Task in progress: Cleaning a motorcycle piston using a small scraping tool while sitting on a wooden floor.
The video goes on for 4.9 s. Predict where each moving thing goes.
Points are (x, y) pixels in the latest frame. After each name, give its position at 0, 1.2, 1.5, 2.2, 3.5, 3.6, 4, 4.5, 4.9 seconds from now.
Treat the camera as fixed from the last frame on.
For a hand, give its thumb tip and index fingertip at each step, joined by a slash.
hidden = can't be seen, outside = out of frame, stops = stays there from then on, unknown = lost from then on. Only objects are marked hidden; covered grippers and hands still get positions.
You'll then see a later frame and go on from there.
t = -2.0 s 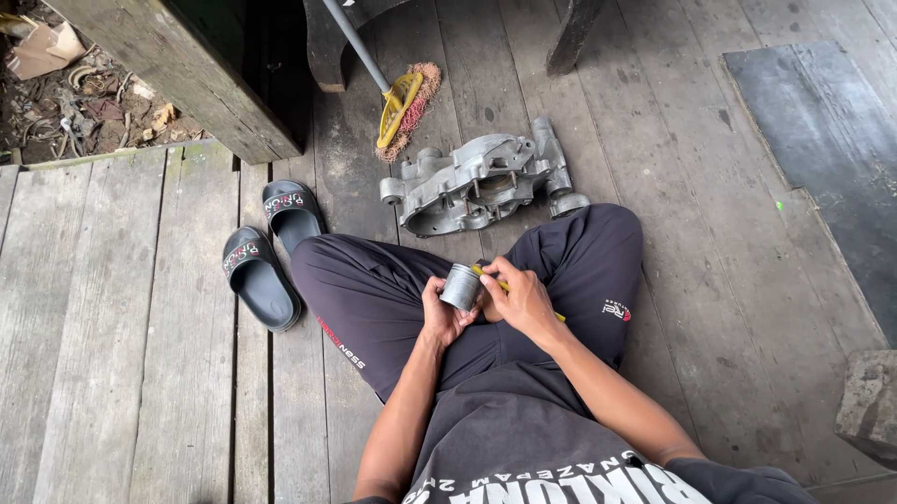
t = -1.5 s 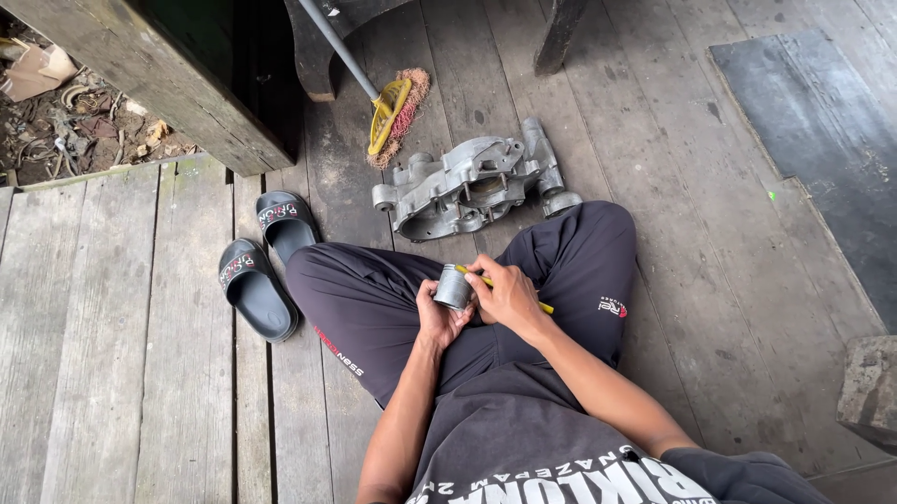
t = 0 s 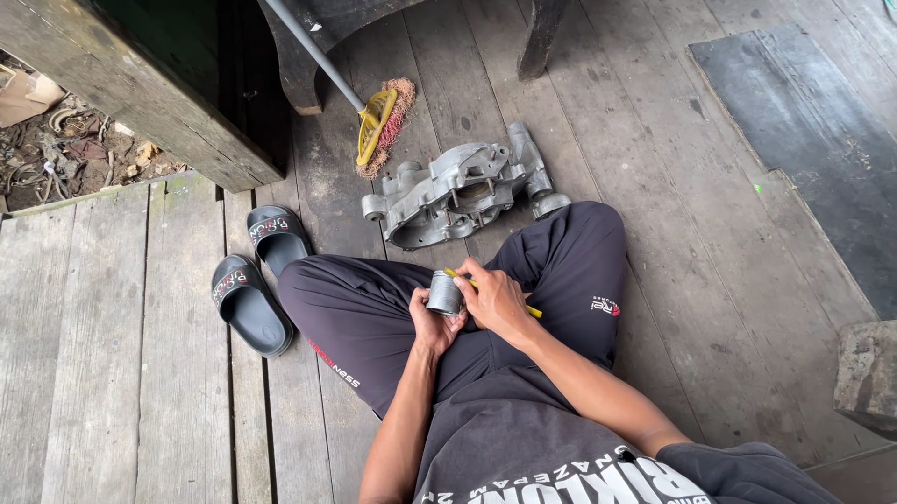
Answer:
thin yellow scraping tool: (491, 291) (490, 319) (493, 320) (501, 308) (492, 322) (500, 309) stops
left hand: (428, 288)/(451, 292) (432, 285)/(456, 286) (434, 285)/(458, 288) (434, 286)/(456, 290) (435, 291)/(467, 274) (431, 288)/(464, 287) (432, 291)/(466, 277) stops
right hand: (460, 282)/(462, 275) (458, 318)/(460, 316) (461, 320)/(461, 317) (470, 305)/(469, 299) (462, 320)/(462, 315) (469, 305)/(469, 299) (472, 296)/(472, 290) (473, 302)/(473, 300) (471, 302)/(470, 300)

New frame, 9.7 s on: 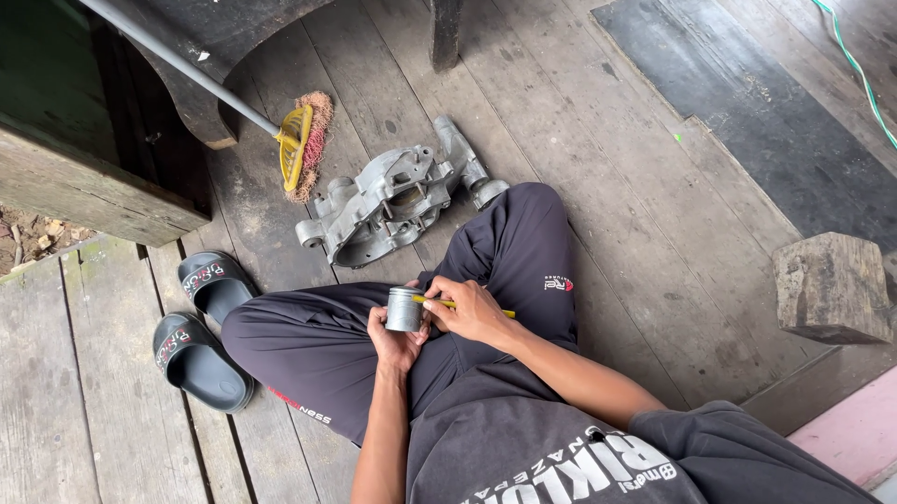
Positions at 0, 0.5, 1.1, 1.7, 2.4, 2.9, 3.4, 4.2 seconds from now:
right hand: (431, 305)/(429, 299) (430, 306)/(428, 300) (425, 309)/(425, 303) (428, 305)/(427, 299) (427, 308)/(425, 303) (420, 323)/(419, 321) (424, 312)/(424, 311) (429, 308)/(428, 307)

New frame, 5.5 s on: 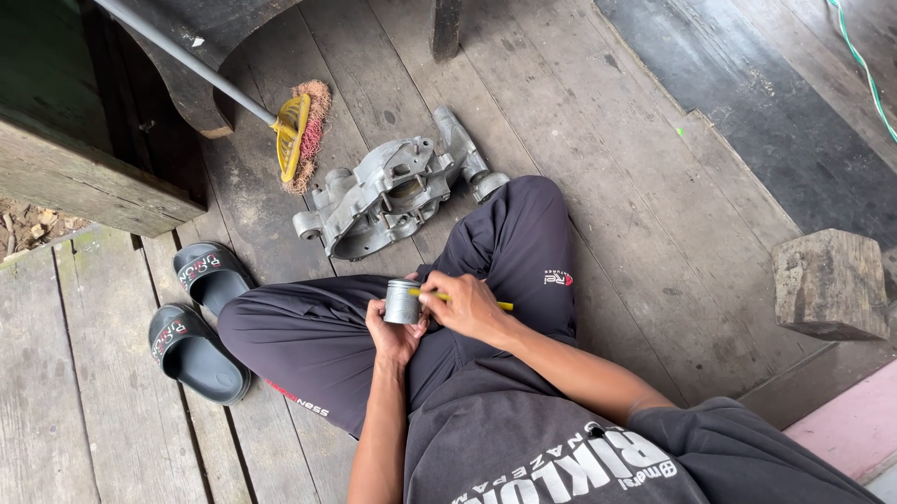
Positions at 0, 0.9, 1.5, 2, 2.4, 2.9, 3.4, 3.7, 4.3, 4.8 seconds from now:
right hand: (425, 299)/(424, 295) (428, 299)/(425, 293) (426, 303)/(424, 297) (429, 300)/(427, 293) (424, 310)/(421, 305) (427, 309)/(423, 303) (429, 306)/(426, 301) (423, 311)/(421, 306) stops

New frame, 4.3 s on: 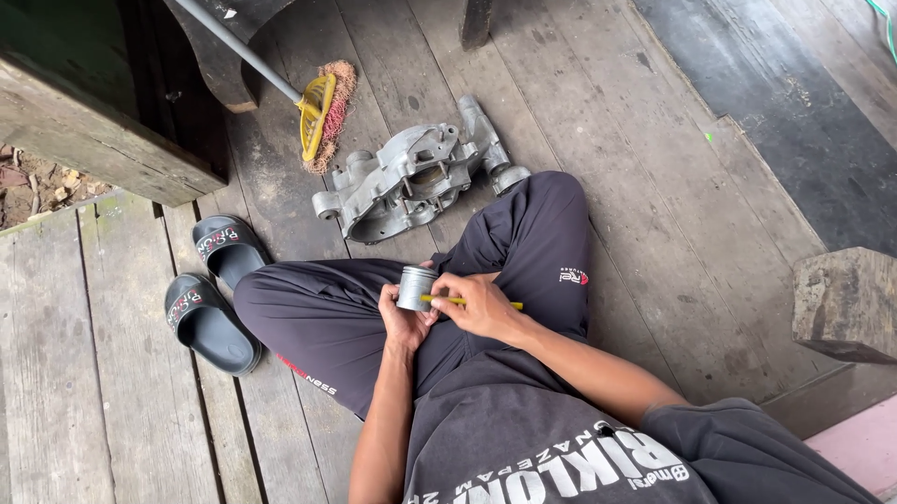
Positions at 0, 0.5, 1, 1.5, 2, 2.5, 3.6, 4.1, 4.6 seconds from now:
left hand: (397, 286)/(427, 258) (397, 285)/(429, 259) (397, 285)/(431, 260) (395, 281)/(429, 279) (398, 280)/(434, 276) (399, 285)/(433, 265) (393, 283)/(419, 275) (394, 281)/(427, 277) (389, 283)/(427, 270)
right hand: (437, 304)/(435, 297) (434, 302)/(433, 295) (437, 292)/(435, 285) (436, 283)/(437, 277) (437, 292)/(437, 283) (442, 302)/(439, 295) (444, 299)/(442, 294) (438, 278)/(437, 272) (430, 313)/(430, 312)

